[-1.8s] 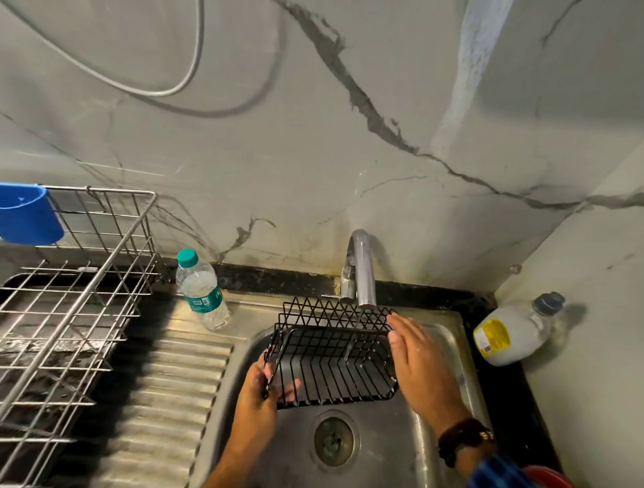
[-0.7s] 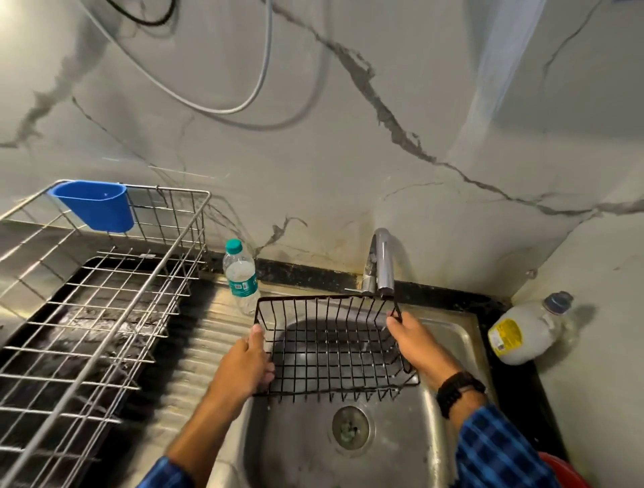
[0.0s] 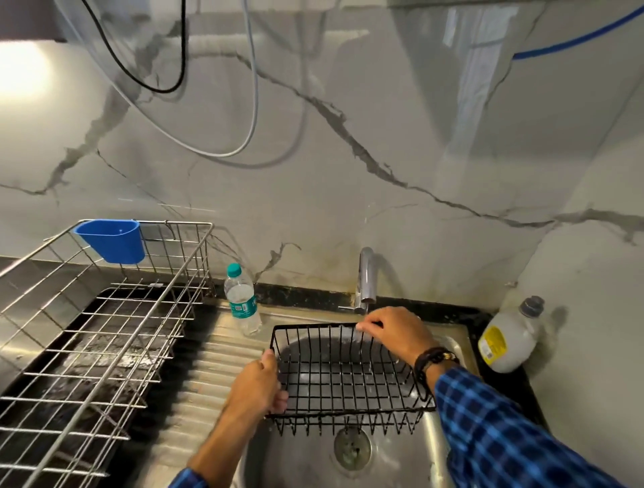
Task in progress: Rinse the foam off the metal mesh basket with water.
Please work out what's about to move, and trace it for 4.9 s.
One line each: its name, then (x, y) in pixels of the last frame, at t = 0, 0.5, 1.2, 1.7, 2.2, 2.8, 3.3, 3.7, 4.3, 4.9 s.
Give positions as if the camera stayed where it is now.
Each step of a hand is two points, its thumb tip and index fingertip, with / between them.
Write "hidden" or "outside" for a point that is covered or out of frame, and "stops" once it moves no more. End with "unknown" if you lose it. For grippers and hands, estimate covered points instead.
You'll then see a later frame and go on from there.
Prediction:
black wire mesh basket: (347, 378) (359, 375) (383, 385) (373, 379) (356, 352) (370, 341) (352, 333) (341, 336) (358, 315) (356, 308)
left hand: (267, 350)/(280, 377) (281, 349)/(294, 375) (311, 348)/(321, 378) (302, 351)/(316, 381) (284, 342)/(296, 361) (306, 312)/(314, 330) (280, 317)/(299, 323) (271, 325)/(279, 311) (285, 307)/(296, 300) (285, 302)/(296, 298)
right hand: (358, 324)/(361, 330) (416, 327)/(392, 323) (389, 332)/(377, 336) (365, 329)/(366, 335) (392, 335)/(398, 302) (321, 387)/(329, 374) (379, 382)/(359, 342) (365, 340)/(362, 337) (343, 366)/(346, 337) (333, 381)/(338, 347)

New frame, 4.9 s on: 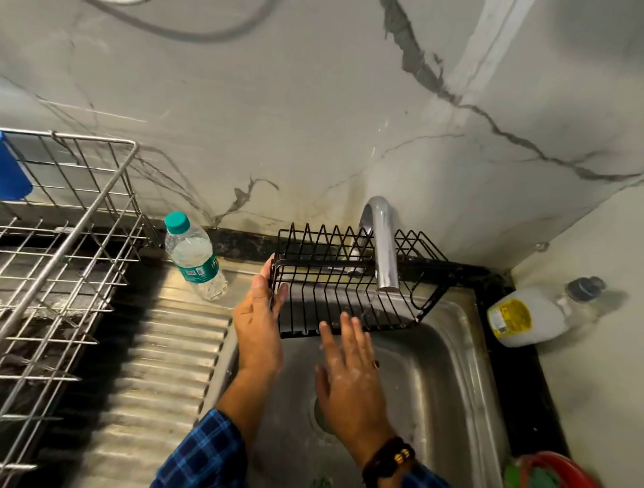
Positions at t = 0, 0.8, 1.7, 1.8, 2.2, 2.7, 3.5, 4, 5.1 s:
black wire mesh basket: (357, 280) (329, 272) (307, 297) (309, 297) (340, 321) (274, 345) (270, 371) (277, 369) (332, 341)
left hand: (258, 276)/(273, 264) (229, 270)/(242, 249) (267, 257)/(250, 313) (275, 258)/(260, 312) (313, 288)/(292, 328) (220, 309)/(223, 354) (222, 342)/(238, 372) (232, 340)/(249, 359) (250, 307)/(273, 317)
right hand: (322, 368)/(329, 325) (398, 355)/(379, 311) (420, 337)/(384, 304) (420, 341)/(382, 309) (362, 405)/(348, 394) (340, 286)/(330, 295) (373, 255)/(371, 248) (346, 270)/(355, 292) (410, 314)/(411, 318)

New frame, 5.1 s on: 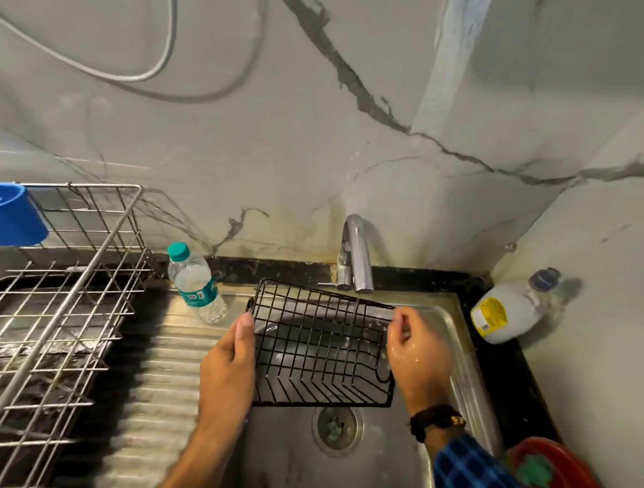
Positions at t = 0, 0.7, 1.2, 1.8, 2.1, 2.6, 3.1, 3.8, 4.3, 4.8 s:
black wire mesh basket: (322, 345) (364, 374) (369, 377) (377, 352) (372, 373) (375, 399) (361, 370) (364, 356) (378, 352) (359, 356)
left hand: (245, 316)/(267, 327) (294, 335)/(291, 336) (313, 371)/(320, 342) (316, 317)/(327, 332) (348, 342)/(350, 336) (348, 368)/(347, 358) (348, 385)/(344, 372) (343, 322)/(335, 301) (329, 310)/(337, 309) (292, 325)/(293, 351)
right hand: (392, 316)/(394, 320) (413, 366)/(418, 319) (387, 449)/(388, 341) (412, 430)/(409, 326) (363, 320)/(366, 297) (344, 371)/(351, 308) (347, 355)/(356, 336) (370, 318)/(377, 302) (335, 385)/(348, 334) (410, 362)/(404, 329)

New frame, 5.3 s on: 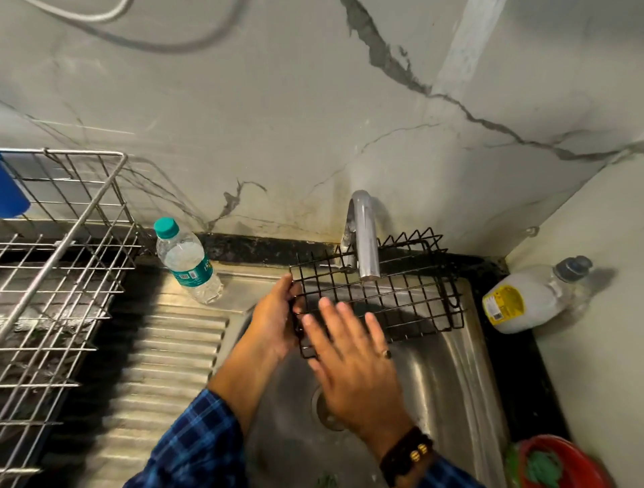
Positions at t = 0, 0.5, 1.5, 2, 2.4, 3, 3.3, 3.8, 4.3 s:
black wire mesh basket: (377, 294) (368, 286) (386, 306) (342, 311) (343, 344) (346, 336) (321, 372) (344, 345) (322, 330)
left hand: (291, 272)/(299, 295) (285, 257)/(295, 277) (294, 272)/(319, 313) (249, 290)/(290, 291) (266, 307)/(294, 326) (301, 309)/(262, 287) (395, 363)/(373, 299) (337, 375)/(334, 321) (427, 316)/(430, 277)
right hand: (314, 358)/(315, 315) (399, 272)/(452, 253) (330, 273)/(337, 261) (443, 284)/(433, 256) (425, 313)/(413, 324) (428, 305)/(409, 319) (390, 310)/(375, 340) (411, 294)/(408, 316) (403, 276)/(390, 298)

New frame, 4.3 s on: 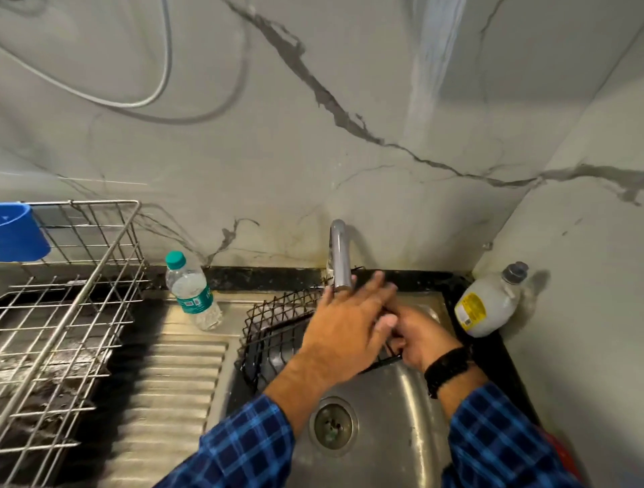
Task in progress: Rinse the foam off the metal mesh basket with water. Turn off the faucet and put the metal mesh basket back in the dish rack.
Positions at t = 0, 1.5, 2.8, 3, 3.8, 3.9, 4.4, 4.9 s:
black wire mesh basket: (312, 337) hidden (329, 438) outside outside outside outside outside

